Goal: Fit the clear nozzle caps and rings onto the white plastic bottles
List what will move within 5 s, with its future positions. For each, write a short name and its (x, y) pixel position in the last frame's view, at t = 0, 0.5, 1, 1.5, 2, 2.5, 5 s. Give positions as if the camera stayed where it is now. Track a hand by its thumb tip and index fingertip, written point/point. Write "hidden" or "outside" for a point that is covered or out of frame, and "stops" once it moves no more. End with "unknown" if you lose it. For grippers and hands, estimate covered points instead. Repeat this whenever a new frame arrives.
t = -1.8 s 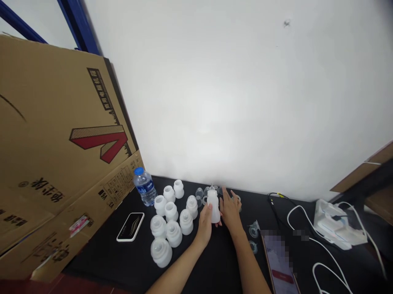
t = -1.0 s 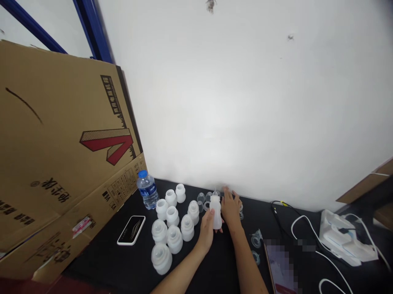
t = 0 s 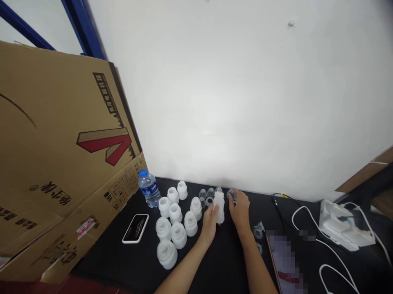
white plastic bottle: (219, 208) (227, 213) (225, 213) (223, 211) (223, 213) (222, 213) (204, 217)
clear dome cap: (232, 195) (240, 192) (235, 193) (232, 193) (229, 193) (228, 194) (205, 211)
left hand: (218, 204)/(223, 208) (229, 212)/(229, 214) (224, 208)/(228, 213) (220, 206)/(225, 211) (219, 205)/(226, 212) (218, 206)/(224, 208) (238, 241)/(236, 230)
right hand: (231, 195)/(231, 189) (244, 191)/(239, 188) (237, 192)/(232, 191) (233, 192)/(225, 193) (230, 193)/(222, 195) (230, 194)/(220, 197) (205, 221)/(206, 207)

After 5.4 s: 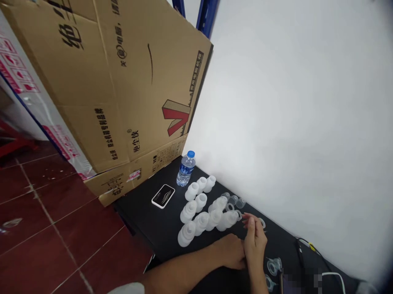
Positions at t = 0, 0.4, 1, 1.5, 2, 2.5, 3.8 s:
clear nozzle teat: hidden hidden hidden hidden hidden (246, 226) (257, 224)
left hand: (247, 261)/(245, 259) (253, 263)/(245, 266) (249, 252)/(252, 255) (238, 245)/(252, 245) (240, 239)/(248, 237) (241, 230)/(245, 223) (241, 218)/(241, 215)
right hand: (251, 218)/(245, 215) (248, 210)/(246, 209) (268, 235)/(269, 230) (266, 225)/(264, 226) (250, 229)/(248, 228) (248, 229)/(246, 225) (258, 222)/(255, 221)

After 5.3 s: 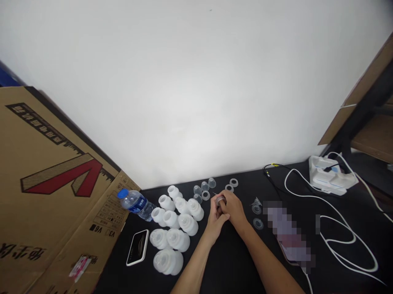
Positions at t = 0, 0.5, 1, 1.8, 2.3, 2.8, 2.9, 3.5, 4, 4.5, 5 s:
translucent screw ring: (220, 201) (218, 201) (218, 202) (217, 202) (228, 207) (226, 208) (227, 207) (227, 208) (217, 193) (206, 185) (205, 184)
clear nozzle teat: (221, 203) (218, 203) (218, 203) (217, 203) hidden hidden hidden hidden (216, 194) (205, 185) (201, 185)
white plastic bottle: (175, 194) (175, 194) (175, 194) (175, 194) (175, 194) (180, 191) (182, 184) (229, 184) (235, 184) (221, 188) (220, 182)
left hand: (229, 215)/(222, 195) (218, 200)/(220, 198) (216, 200)/(219, 197) (213, 199)/(221, 199) (229, 202)/(225, 203) (228, 202)/(223, 202) (228, 202)/(223, 202) (228, 207)/(224, 206) (217, 192)/(214, 194) (203, 191)/(202, 186) (205, 190)/(202, 182)
right hand: (223, 200)/(219, 198) (220, 201)/(216, 197) (219, 202)/(217, 203) (218, 197)/(225, 202) (181, 181)/(187, 185) (173, 174)/(181, 185) (180, 171)/(185, 180) (227, 175)/(229, 173) (240, 174)/(233, 175) (222, 183)/(219, 179) (217, 185)/(222, 173)

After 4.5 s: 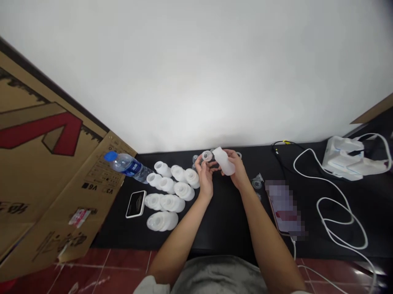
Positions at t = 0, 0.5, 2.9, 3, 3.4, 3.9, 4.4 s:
left hand: (204, 162)/(202, 156) (206, 162)/(203, 153) (207, 164)/(204, 152) (212, 165)/(206, 154) (210, 162)/(210, 162) (211, 163)/(210, 161) (208, 161)/(209, 163)
right hand: (226, 156)/(223, 152) (220, 158)/(228, 145) (222, 155)/(225, 159) (227, 152)/(226, 158) (226, 154)/(228, 158) (234, 148)/(233, 162) (232, 149)/(231, 163)

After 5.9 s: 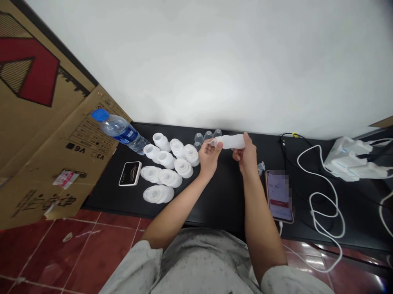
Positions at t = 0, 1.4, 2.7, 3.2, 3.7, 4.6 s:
translucent screw ring: (219, 142) hidden (240, 145) (239, 140) (239, 143) (236, 138)
clear nozzle teat: (212, 143) hidden (245, 141) (242, 135) (244, 138) (239, 133)
white plastic bottle: (232, 142) hidden (233, 154) (231, 152) (231, 152) (229, 149)
clear dome cap: (217, 133) hidden (249, 133) (245, 133) (252, 134) (241, 132)
right hand: (245, 131)/(238, 144) (222, 147)/(220, 137) (256, 133)/(255, 130) (236, 139)/(247, 128) (258, 133)/(258, 130) (243, 135)/(249, 128)

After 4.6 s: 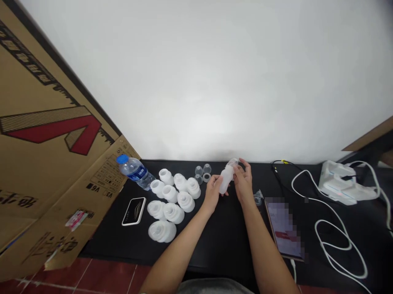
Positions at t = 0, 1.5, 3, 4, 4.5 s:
translucent screw ring: (230, 169) (226, 173) (227, 165) (209, 192) (200, 197)
clear nozzle teat: (232, 164) (229, 167) (227, 161) (211, 190) (200, 195)
white plastic bottle: (225, 180) (222, 182) (225, 177) (207, 196) (199, 201)
clear dome cap: (233, 163) (230, 166) (228, 160) (211, 189) (200, 195)
left hand: (223, 176)/(223, 180) (221, 177)/(220, 183) (217, 178)/(222, 176) (242, 202)/(240, 194) unknown
right hand: (235, 166)/(240, 159) (226, 171)/(233, 163) (227, 168)/(226, 169) (207, 201)/(208, 192) (204, 208)/(202, 200)

